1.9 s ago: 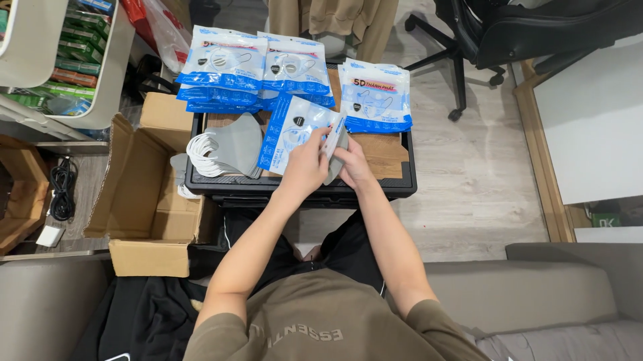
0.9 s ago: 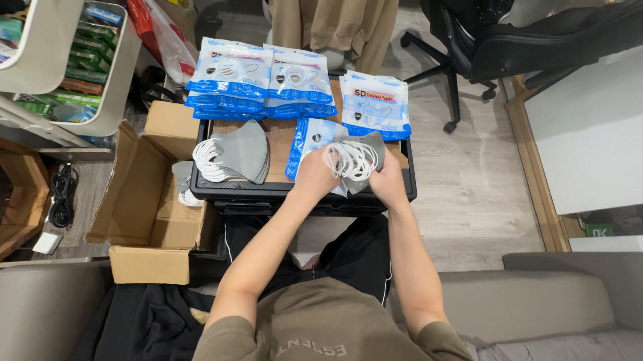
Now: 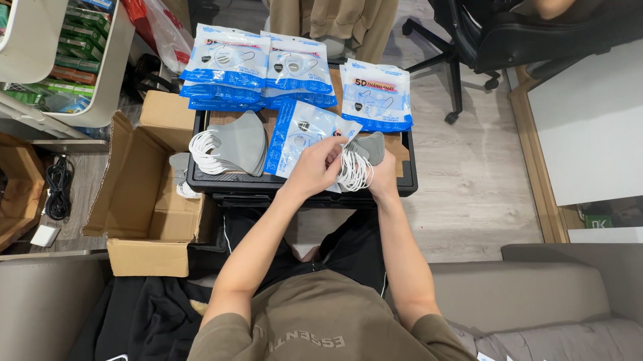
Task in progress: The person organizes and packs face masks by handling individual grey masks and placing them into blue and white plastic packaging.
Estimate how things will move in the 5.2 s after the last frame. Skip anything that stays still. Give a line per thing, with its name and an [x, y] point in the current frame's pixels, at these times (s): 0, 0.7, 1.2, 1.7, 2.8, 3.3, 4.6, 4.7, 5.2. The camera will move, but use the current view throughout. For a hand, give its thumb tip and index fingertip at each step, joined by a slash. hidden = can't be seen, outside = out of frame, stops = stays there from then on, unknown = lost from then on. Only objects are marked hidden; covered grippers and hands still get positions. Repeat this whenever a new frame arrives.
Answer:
blue and white plastic mask pouch: [311, 138] [334, 135] [340, 143] [352, 148] [330, 184] [328, 186] [327, 188] stops
left hand: [339, 158]/[348, 141] [345, 156]/[354, 149] [354, 165]/[357, 168] [326, 162]/[331, 158] [313, 149]/[317, 153] [315, 151]/[319, 154] [317, 153]/[322, 154] stops
right hand: [345, 157]/[355, 147] [346, 150]/[364, 147] [349, 166]/[355, 152] [375, 157]/[375, 145] [357, 165]/[358, 164] [349, 166]/[353, 167] [336, 166]/[343, 164] [333, 167]/[339, 163] [326, 164]/[333, 163]

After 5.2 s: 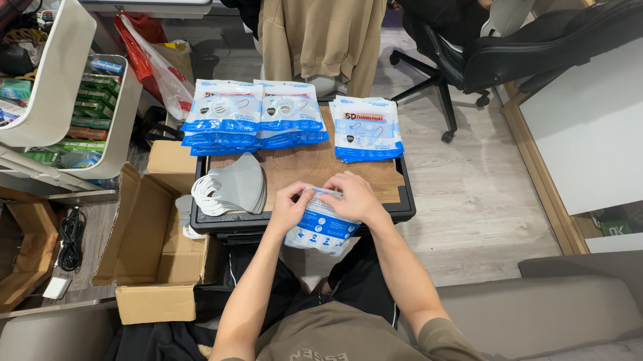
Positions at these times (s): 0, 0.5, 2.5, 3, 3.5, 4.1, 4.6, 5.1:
blue and white plastic mask pouch: [323, 223] [322, 223] [465, 287] hidden hidden hidden hidden hidden
left hand: [314, 189]/[318, 190] [314, 190]/[314, 193] [407, 253]/[409, 235] [351, 204]/[350, 198] [350, 205]/[348, 198] [261, 179]/[262, 174] [255, 176]/[235, 156] [276, 188]/[233, 152]
right hand: [321, 197]/[327, 196] [314, 197]/[320, 193] [460, 303]/[475, 293] unknown

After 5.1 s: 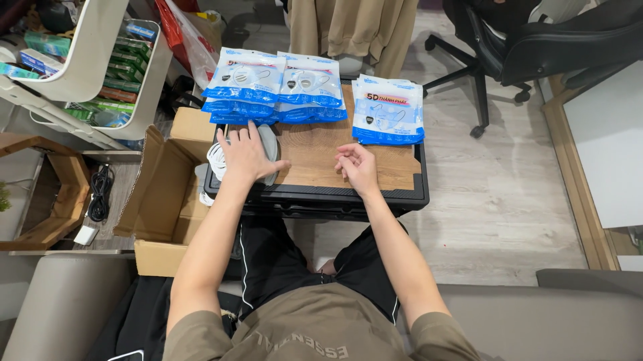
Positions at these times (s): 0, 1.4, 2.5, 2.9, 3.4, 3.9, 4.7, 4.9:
grey face mask: hidden hidden [250, 150] [298, 155] [337, 171] [334, 164] stops
left hand: [289, 163]/[250, 122] [273, 145]/[255, 132] [254, 142]/[246, 133] [293, 142]/[294, 140] [337, 153]/[333, 149] [259, 132]/[259, 127] [263, 138]/[249, 132] [263, 137]/[249, 130]
right hand: [341, 158]/[338, 149] [341, 158]/[338, 150] [343, 156]/[340, 148] [348, 153]/[339, 146] [335, 158]/[340, 164] [338, 150]/[339, 155] stops

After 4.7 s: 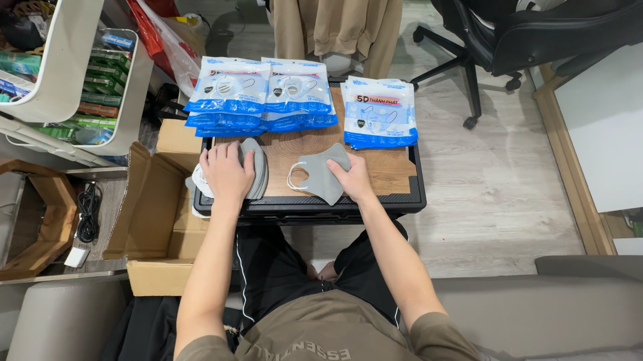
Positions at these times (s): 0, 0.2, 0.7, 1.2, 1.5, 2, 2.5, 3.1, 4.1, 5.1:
grey face mask: [323, 173] [324, 172] [325, 173] [343, 171] [343, 154] hidden hidden hidden hidden hidden
grey face mask: [254, 165] [254, 165] [246, 170] [314, 182] [323, 178] [329, 175] [329, 175] [324, 173] [325, 171] [346, 181]
grey face mask: hidden hidden hidden [241, 169] [241, 169] [241, 169] [241, 169] [241, 169] [250, 166] [330, 173]
left hand: [253, 150]/[238, 144] [252, 149]/[238, 143] [241, 149]/[238, 143] [318, 161]/[313, 155] [324, 157]/[316, 155] [321, 158]/[320, 155] [322, 159]/[317, 161] [305, 151]/[301, 148] [244, 150]/[236, 150] [326, 154]/[317, 149]
right hand: [326, 159]/[328, 166] [328, 159]/[330, 165] [331, 159]/[333, 168] [340, 151]/[333, 154] [335, 155]/[331, 156] [329, 163]/[330, 161] [332, 161]/[331, 163] [329, 160]/[330, 163] [332, 158]/[331, 159] [342, 152]/[335, 149]

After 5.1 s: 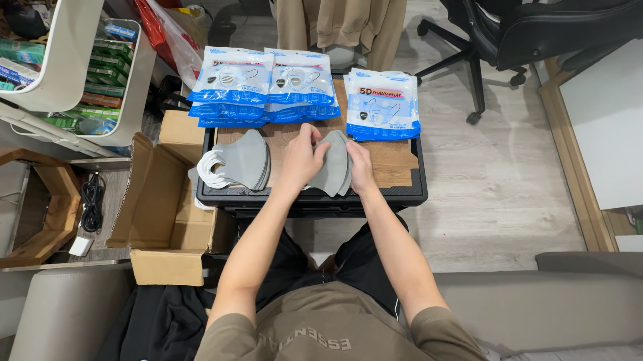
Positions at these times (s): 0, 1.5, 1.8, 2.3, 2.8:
left hand: [327, 145]/[318, 139] [335, 141]/[329, 138] [335, 143]/[334, 134] [273, 136]/[273, 129] [249, 141]/[244, 134]
right hand: [344, 143]/[336, 140] [339, 148]/[338, 146] [341, 148]/[339, 143] [339, 150]/[337, 147] [334, 152]/[338, 158]

